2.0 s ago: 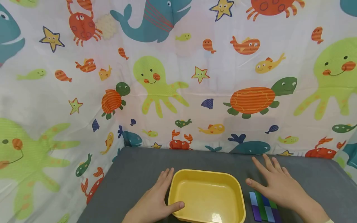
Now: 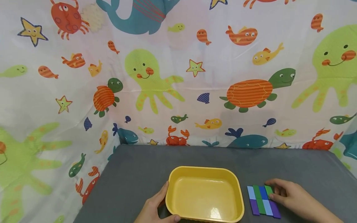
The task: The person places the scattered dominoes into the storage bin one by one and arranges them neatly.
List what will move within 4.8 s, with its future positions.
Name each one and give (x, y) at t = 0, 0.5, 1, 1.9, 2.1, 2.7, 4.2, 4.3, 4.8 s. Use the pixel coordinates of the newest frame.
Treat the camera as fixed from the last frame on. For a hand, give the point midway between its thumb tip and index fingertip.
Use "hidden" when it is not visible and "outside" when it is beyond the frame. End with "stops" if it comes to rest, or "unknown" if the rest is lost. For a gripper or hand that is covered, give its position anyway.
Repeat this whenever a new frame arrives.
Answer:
green domino: (269, 191) (269, 189) (269, 188) (268, 183) (269, 181) (260, 174) (227, 176) (224, 175) (214, 176)
right hand: (265, 189) (266, 187) (266, 187) (265, 182) (266, 179) (258, 173) (226, 175) (223, 175) (214, 174)

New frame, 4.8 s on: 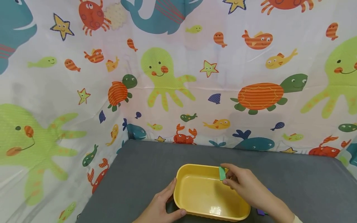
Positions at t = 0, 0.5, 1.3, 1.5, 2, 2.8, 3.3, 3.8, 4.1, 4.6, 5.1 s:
green domino: (222, 173) (213, 174) (198, 174) (195, 173) (189, 174) (185, 175) (186, 178) (185, 181) stops
right hand: (221, 173) (212, 173) (197, 173) (195, 172) (189, 173) (185, 175) (186, 178) (185, 181) stops

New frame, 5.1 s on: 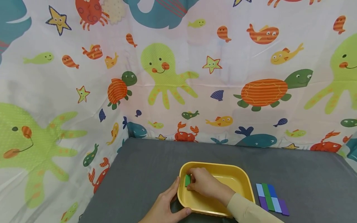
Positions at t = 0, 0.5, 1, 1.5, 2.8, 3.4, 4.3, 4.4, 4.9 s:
right hand: (188, 182) (188, 184) (188, 183) (189, 180) (205, 174) (213, 174) (244, 180) (248, 184) (264, 195)

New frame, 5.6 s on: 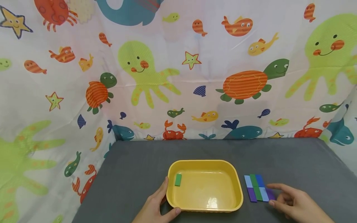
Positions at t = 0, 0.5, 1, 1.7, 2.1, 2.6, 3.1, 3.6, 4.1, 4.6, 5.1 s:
purple domino: (271, 195) (271, 195) (271, 195) (272, 197) (276, 197) (275, 191) (269, 185) (264, 182) (258, 179) (249, 177) (237, 176)
right hand: (266, 194) (268, 194) (269, 195) (268, 197) (272, 196) (272, 191) (265, 184) (261, 181) (255, 177) (247, 176) (235, 176)

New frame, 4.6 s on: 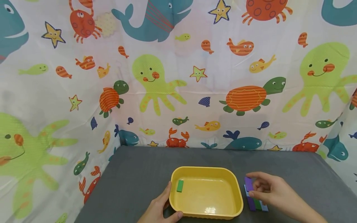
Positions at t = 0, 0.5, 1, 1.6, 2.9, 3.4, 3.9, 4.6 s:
purple domino: (249, 185) (237, 183) (227, 183) (215, 183) (198, 182) (193, 181) (188, 179) (185, 177)
right hand: (246, 184) (235, 184) (225, 183) (214, 183) (197, 183) (192, 181) (187, 179) (185, 178)

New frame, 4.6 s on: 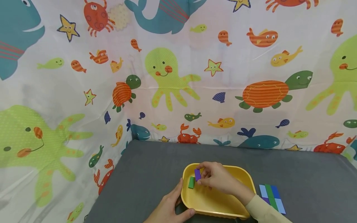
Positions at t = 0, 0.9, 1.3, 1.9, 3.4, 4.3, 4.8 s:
purple domino: (197, 175) (199, 182) stops
right hand: (197, 175) (198, 182) (198, 183) (197, 183) (195, 182) (202, 175) (210, 172)

